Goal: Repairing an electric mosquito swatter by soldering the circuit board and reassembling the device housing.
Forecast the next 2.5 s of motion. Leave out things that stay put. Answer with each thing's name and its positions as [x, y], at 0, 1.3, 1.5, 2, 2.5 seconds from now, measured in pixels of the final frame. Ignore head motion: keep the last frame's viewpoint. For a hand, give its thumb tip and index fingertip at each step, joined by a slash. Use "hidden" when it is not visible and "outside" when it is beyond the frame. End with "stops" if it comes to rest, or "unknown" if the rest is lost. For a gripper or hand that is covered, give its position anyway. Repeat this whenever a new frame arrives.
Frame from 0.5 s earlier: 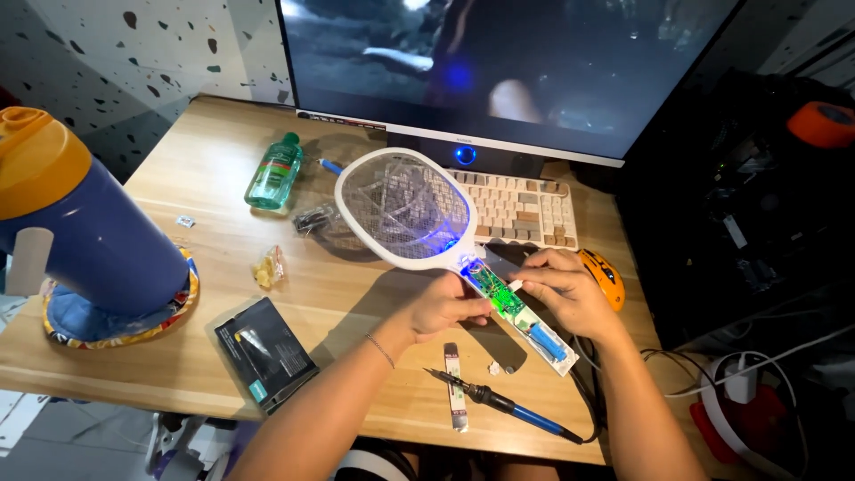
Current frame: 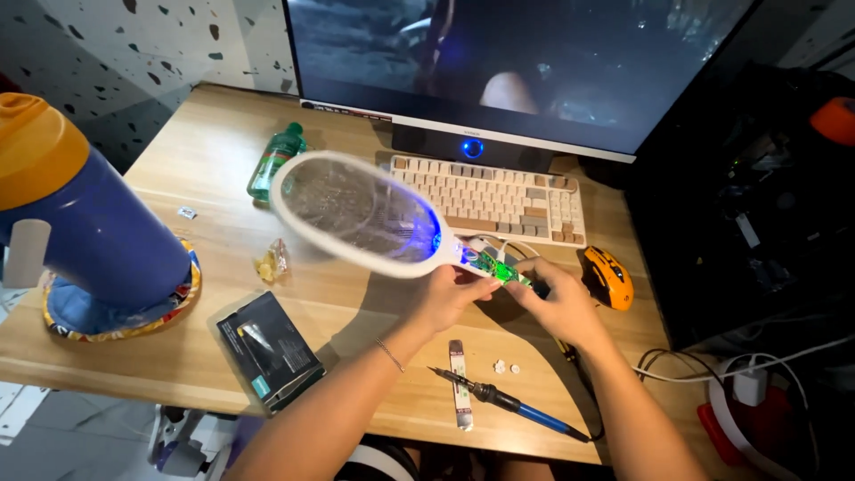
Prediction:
right hand: [512, 289]/[517, 272] [528, 293]/[527, 273] [531, 291]/[527, 271] [534, 300]/[527, 269] [534, 303]/[529, 282]

